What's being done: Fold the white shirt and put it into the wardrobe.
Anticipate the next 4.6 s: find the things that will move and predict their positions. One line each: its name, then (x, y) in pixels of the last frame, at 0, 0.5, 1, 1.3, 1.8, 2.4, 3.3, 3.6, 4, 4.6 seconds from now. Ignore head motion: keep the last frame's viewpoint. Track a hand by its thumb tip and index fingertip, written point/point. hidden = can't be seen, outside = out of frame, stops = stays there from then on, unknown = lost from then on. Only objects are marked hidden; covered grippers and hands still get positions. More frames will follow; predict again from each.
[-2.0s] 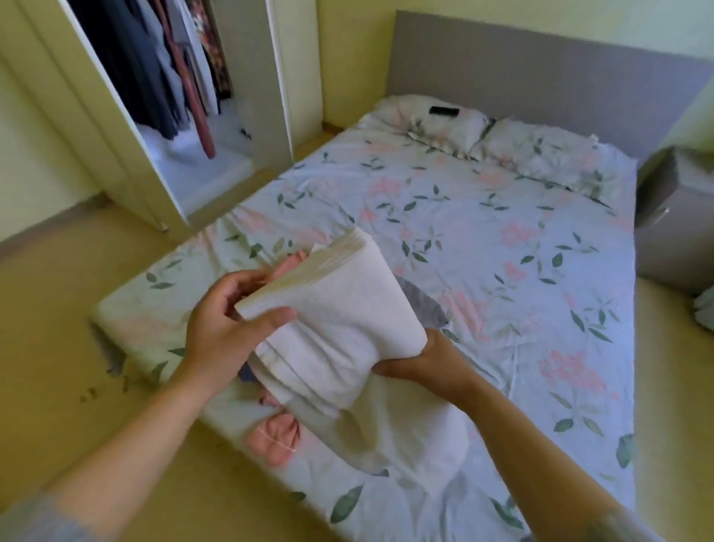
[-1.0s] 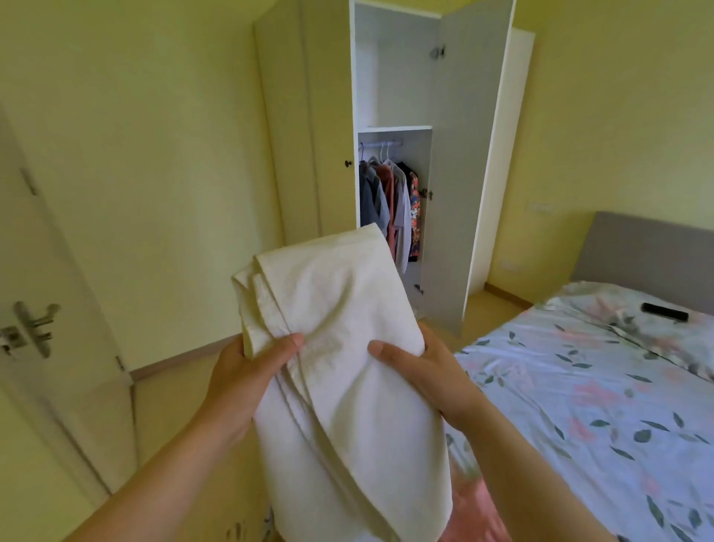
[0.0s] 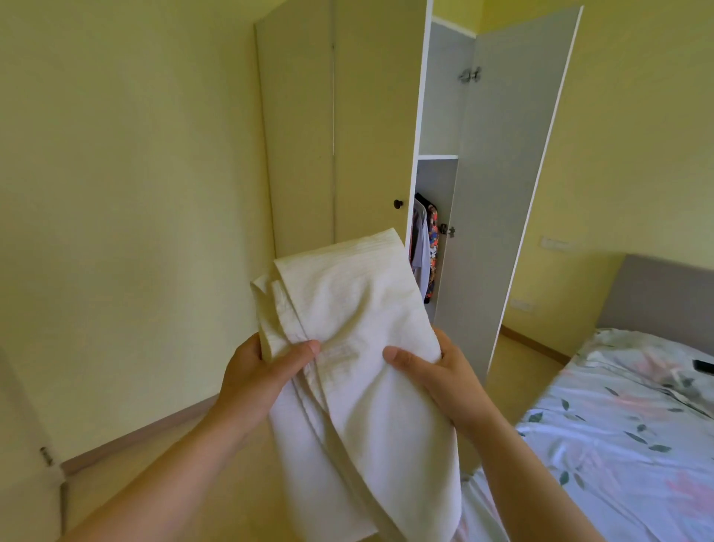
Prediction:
white shirt: (359, 386) (356, 328) (377, 309) (431, 315) (494, 274) (495, 247) (459, 184) (441, 156) (426, 159) (427, 159)
left hand: (314, 348)/(306, 330) (322, 285)/(315, 280) (333, 245)/(344, 256) (397, 251)/(400, 266) (464, 230)/(458, 241) (475, 210)/(469, 222) (450, 147)/(443, 156) (437, 121)/(425, 125) (430, 141)/(422, 139) (432, 147)/(430, 143)
right hand: (387, 353)/(397, 331) (361, 290)/(374, 281) (368, 267)/(385, 263) (425, 271)/(442, 266) (496, 243)/(505, 242) (506, 217)/(510, 216) (472, 154)/(472, 156) (454, 129)/(454, 132) (438, 145)/(437, 145) (440, 152)/(435, 147)

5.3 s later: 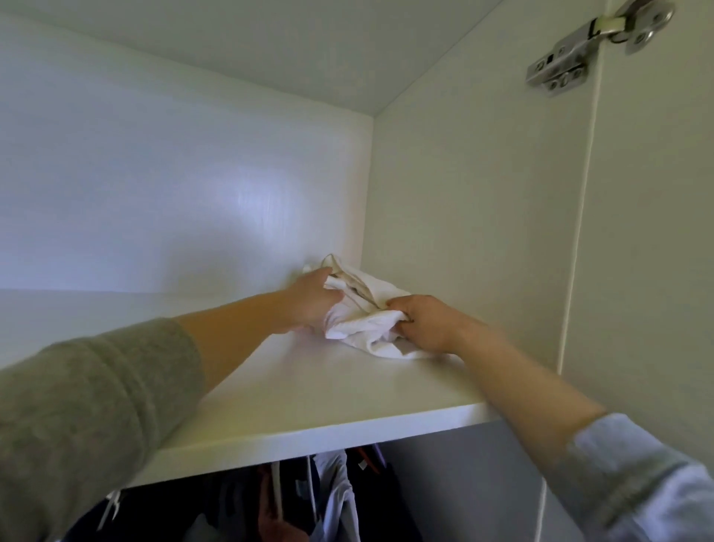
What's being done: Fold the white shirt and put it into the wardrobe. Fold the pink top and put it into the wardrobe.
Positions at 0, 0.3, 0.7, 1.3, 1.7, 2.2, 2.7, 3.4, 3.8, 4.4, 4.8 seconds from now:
white shirt: (366, 316) (346, 297) (334, 293) (381, 286) (381, 286) (381, 286) hidden hidden hidden hidden hidden
left hand: (339, 293)/(335, 270) (313, 298)/(312, 300) (294, 303)/(288, 306) (307, 262)/(310, 251) (261, 361)/(263, 331) unknown
right hand: (390, 329)/(392, 323) (371, 309)/(375, 308) (353, 300)/(351, 267) (412, 265)/(409, 250) (413, 334)/(406, 301) outside unknown

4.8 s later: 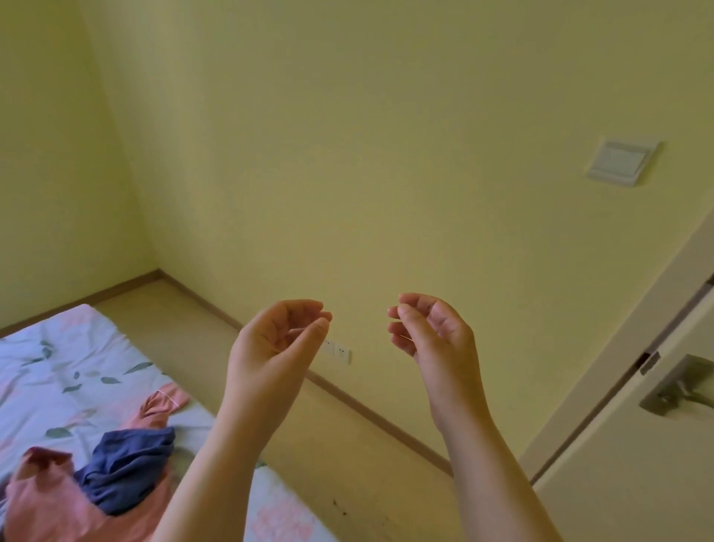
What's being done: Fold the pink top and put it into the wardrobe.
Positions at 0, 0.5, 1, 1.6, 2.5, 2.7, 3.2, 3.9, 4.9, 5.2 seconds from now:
pink button-up top: (61, 516) (61, 516) (61, 516) (61, 516) (61, 516) (61, 516) (61, 516) (61, 516) (96, 511) (70, 440)
left hand: (326, 323)/(325, 305) (396, 254)/(391, 243) (380, 241)/(376, 231) (332, 229)/(328, 224) (173, 237)/(168, 233) (146, 244)/(141, 239) (79, 297)/(73, 296) (83, 328)/(77, 336) (121, 409)/(117, 417) (116, 398)/(110, 406)
right hand: (403, 309)/(398, 304) (441, 238)/(436, 236) (412, 228)/(408, 224) (346, 216)/(341, 213) (175, 212)/(169, 211) (145, 219)/(140, 218) (76, 266)/(69, 267) (33, 328)/(26, 335) (62, 452)/(69, 443) (19, 409)/(31, 399)

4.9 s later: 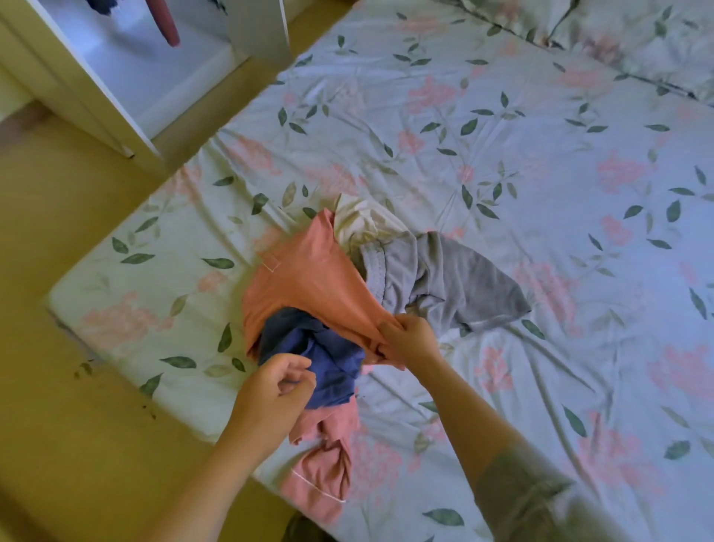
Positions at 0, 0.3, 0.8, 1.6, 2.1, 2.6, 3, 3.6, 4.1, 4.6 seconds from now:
pink button-up top: (312, 282) (340, 300) (395, 204) (702, 403) hidden hidden outside hidden hidden hidden
left hand: (311, 378)/(311, 363) (311, 383)/(309, 361) (440, 351)/(370, 269) unknown
right hand: (386, 331)/(385, 343) (400, 282)/(403, 310) unknown

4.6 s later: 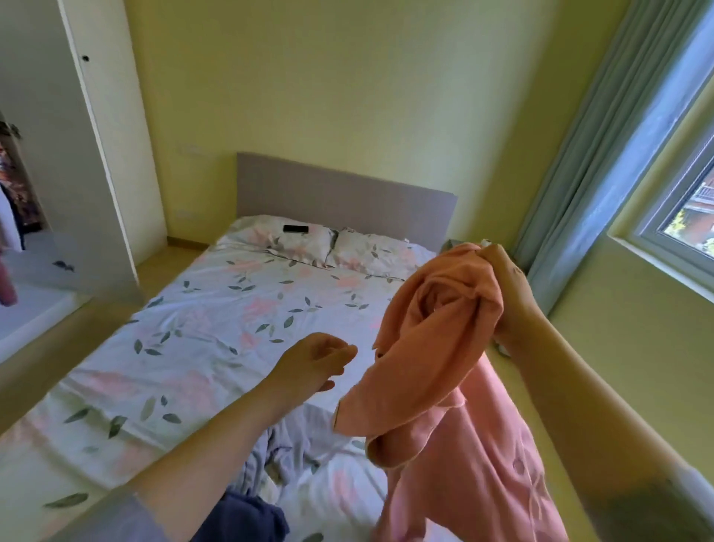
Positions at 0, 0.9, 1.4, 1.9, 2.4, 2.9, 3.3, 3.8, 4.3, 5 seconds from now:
pink button-up top: (446, 391) (420, 356) (371, 386) (374, 369) (401, 367) (509, 396) (539, 429) outside outside outside
left hand: (359, 346)/(351, 349) (395, 323)/(390, 329) (400, 228)/(403, 240) (408, 210)/(375, 205) (352, 205)/(339, 187) (446, 396)/(391, 329) (445, 362)/(420, 369) (437, 463)/(362, 456) outside (337, 524)/outside
right hand: (471, 249)/(448, 253) (481, 222)/(479, 225) (488, 304)/(481, 313) (418, 325)/(427, 271) (422, 284)/(417, 277) (512, 268)/(508, 265) (599, 325)/(599, 312) outside outside outside

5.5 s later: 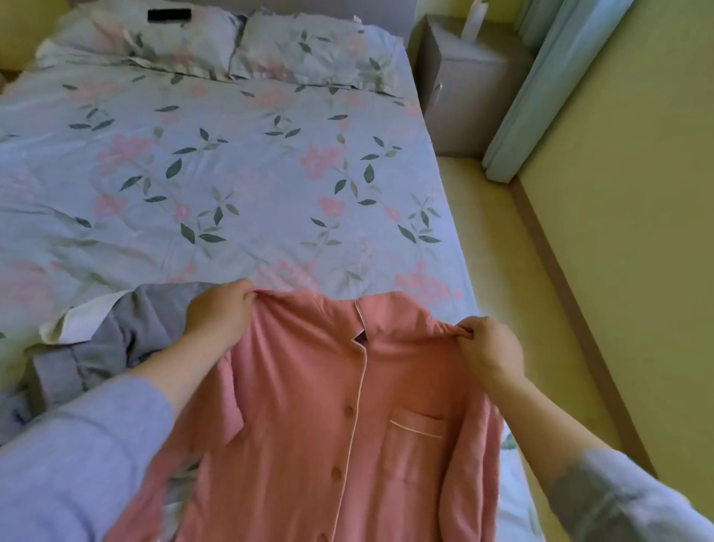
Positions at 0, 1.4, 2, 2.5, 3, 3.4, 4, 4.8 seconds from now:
pink button-up top: (346, 430) (306, 446) (274, 427) (259, 412) (267, 397) (265, 394) (260, 373) (237, 382)
left hand: (250, 287)/(247, 296) (190, 428)/(174, 419) (160, 413)/(170, 428) (143, 348)/(128, 340) (122, 397)/(102, 399) (134, 354)/(122, 333) (91, 364)/(86, 376) (12, 352)/(3, 346)
right hand: (461, 339)/(455, 342) (263, 367)/(258, 356) (235, 354)/(235, 355) (223, 327)/(228, 322) (218, 377)/(218, 361) (219, 380)/(221, 368) (157, 336)/(154, 316) (163, 362)/(174, 347)

